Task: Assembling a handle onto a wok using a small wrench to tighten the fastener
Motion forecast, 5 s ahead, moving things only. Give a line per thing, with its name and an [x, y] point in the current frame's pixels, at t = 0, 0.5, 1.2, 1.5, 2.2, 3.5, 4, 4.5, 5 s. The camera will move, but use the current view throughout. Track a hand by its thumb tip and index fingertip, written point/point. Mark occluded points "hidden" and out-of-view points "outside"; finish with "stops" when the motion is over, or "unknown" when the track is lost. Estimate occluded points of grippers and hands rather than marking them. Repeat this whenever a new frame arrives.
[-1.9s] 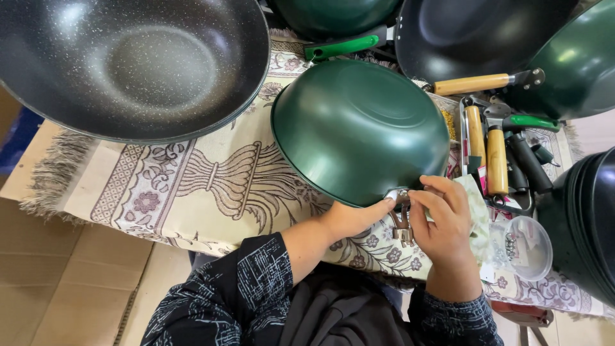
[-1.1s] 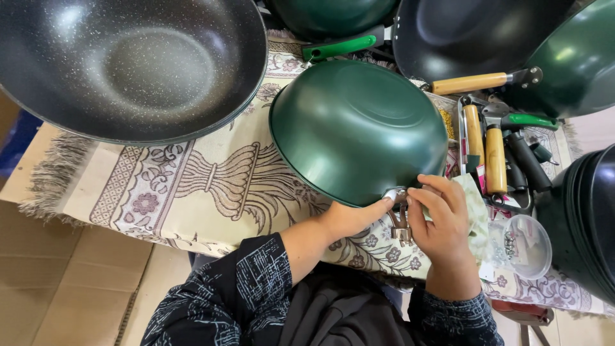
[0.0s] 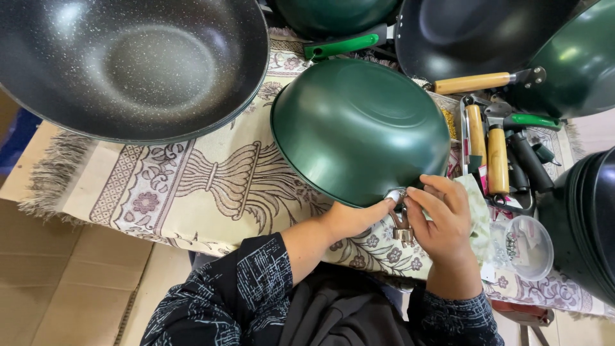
green wok: [360, 131] [359, 130] [358, 129] [355, 128] [355, 129] [366, 137] [374, 140] [422, 142] [448, 104]
metal handle bracket: [401, 213] [399, 212] [399, 212] [398, 212] [397, 211] [397, 212] [397, 209] [438, 207] [481, 153]
left hand: [397, 199]/[395, 173] [395, 199]/[393, 174] [395, 198]/[390, 175] [396, 196]/[392, 174] [395, 195]/[395, 179] [387, 203]/[382, 184] [379, 207]/[370, 183] [457, 270]/[459, 258] [480, 192]/[487, 185]
right hand: [410, 195]/[410, 190] [403, 194]/[406, 190] [406, 193]/[403, 191] [402, 193]/[402, 189] [402, 194]/[399, 189] [444, 253]/[428, 217] [412, 245]/[420, 240] [425, 247]/[427, 237] [471, 198]/[482, 196]

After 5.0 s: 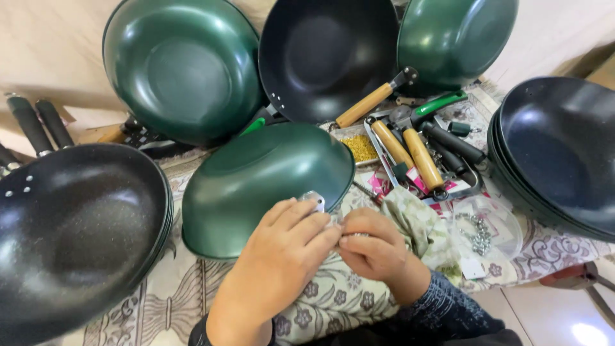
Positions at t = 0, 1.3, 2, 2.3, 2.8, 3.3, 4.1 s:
green wok: [267, 186] [257, 183] [238, 181] [240, 182] [241, 182] stops
dark green handle end cap: [401, 171] hidden hidden hidden [401, 155] [408, 140] [386, 157]
metal handle bracket: [320, 207] [313, 203] [292, 194] [292, 193] [294, 192] stops
left hand: [329, 244]/[336, 233] [328, 227]/[327, 231] [310, 220]/[312, 213] [313, 228]/[314, 214] stops
right hand: [337, 246]/[343, 241] [388, 156]/[373, 158] [401, 172]/[399, 158] [401, 174]/[400, 159] [401, 156]/[399, 151] [412, 143]/[420, 129] [385, 160]/[384, 146]

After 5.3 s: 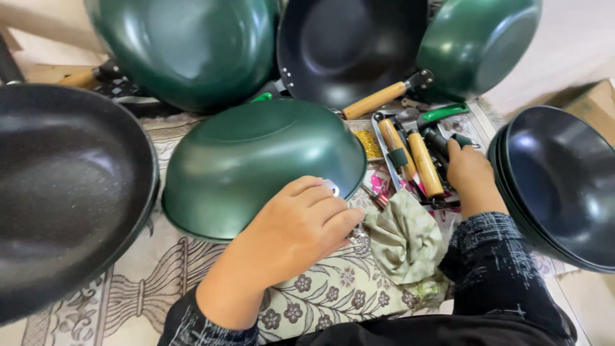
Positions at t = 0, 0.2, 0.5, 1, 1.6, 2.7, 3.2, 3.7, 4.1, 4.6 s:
green wok: [261, 167] [257, 168] [254, 174] [255, 177] [255, 178] [258, 178] [261, 179] [263, 179] [264, 180] [268, 180]
black handle grip: [439, 143] [440, 145] [441, 163] [421, 244] [404, 253] [388, 251] [392, 250] [393, 256] [389, 254] [394, 254]
left hand: [353, 226]/[356, 215] [348, 228]/[353, 217] [348, 240]/[344, 229] [348, 246]/[343, 233] [351, 241]/[344, 235] [350, 245]/[346, 236] [350, 250]/[350, 233] [346, 252]/[346, 232] [345, 252]/[350, 237] [345, 247]/[350, 238]
right hand: [457, 160]/[454, 149] [457, 161]/[454, 144] [450, 180]/[458, 164] [420, 259]/[440, 244] [422, 271]/[411, 249] [390, 276]/[394, 242] [391, 265]/[408, 250] [392, 268]/[407, 275] [382, 270]/[406, 261] [390, 269]/[413, 254]

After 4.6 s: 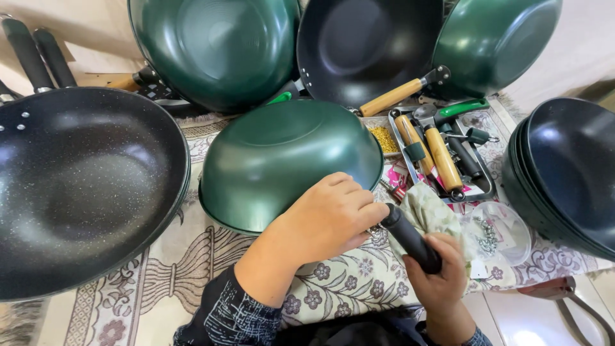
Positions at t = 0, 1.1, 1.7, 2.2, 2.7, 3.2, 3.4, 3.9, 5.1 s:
right hand: [408, 255]/[430, 239] [408, 257]/[432, 249] [422, 269]/[429, 251] [427, 265]/[425, 239] [418, 268]/[435, 254] [417, 269]/[442, 262] [413, 264]/[432, 265] [430, 262]/[433, 245] [426, 255]/[423, 233]

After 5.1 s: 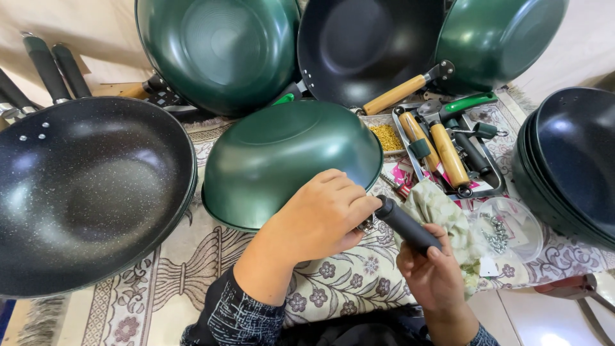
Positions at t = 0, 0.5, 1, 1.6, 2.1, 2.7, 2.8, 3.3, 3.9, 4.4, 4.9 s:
black handle grip: [408, 226] [399, 229] [410, 223] [409, 230] [406, 228] [411, 228] [409, 231] [407, 227] [432, 245] [425, 248] [432, 252]
left hand: [360, 226]/[370, 208] [359, 227]/[364, 212] [361, 223]/[374, 200] [369, 224]/[369, 209] [368, 222]/[370, 206] [367, 226]/[375, 204] [365, 228]/[369, 208] [369, 223]/[369, 205] [367, 207]/[363, 214] stops
right hand: [430, 252]/[427, 230] [430, 237]/[414, 230] [432, 250]/[434, 231] [449, 242]/[421, 237] [428, 249]/[416, 234] [445, 236]/[416, 234] [440, 237]/[406, 257] [426, 242]/[404, 235] [470, 260]/[454, 241] [461, 264]/[444, 245] [454, 273]/[443, 247]

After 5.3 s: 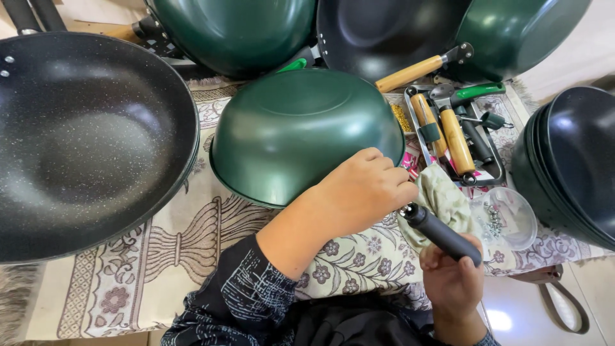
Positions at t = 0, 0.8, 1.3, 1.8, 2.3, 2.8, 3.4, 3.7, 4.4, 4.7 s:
green wok: [307, 136] [305, 137] [304, 138] [306, 140] [307, 143] [313, 146] [323, 149] stops
black handle grip: [442, 235] [453, 248] [456, 254] [446, 263] [440, 254] [444, 266] [413, 251] [410, 252] [421, 262] [426, 263]
metal handle bracket: hidden hidden hidden hidden hidden [372, 190] [386, 217] [381, 212] [370, 202] [372, 202]
left hand: [393, 190]/[395, 198] [390, 189]/[394, 199] [388, 190]/[394, 199] [388, 191]/[396, 203] [387, 196]/[394, 203] [422, 265]/[423, 236] [379, 207]/[388, 200] [391, 214]/[390, 211] [416, 240]/[410, 242] [414, 237]/[408, 243]
right hand: [464, 261]/[456, 240] [480, 279]/[485, 258] [479, 292]/[492, 265] [447, 296]/[480, 277] [446, 281]/[472, 262] [438, 280]/[463, 262] [412, 268]/[432, 254] [409, 265]/[424, 253] [408, 270]/[424, 249] [447, 249]/[459, 229]

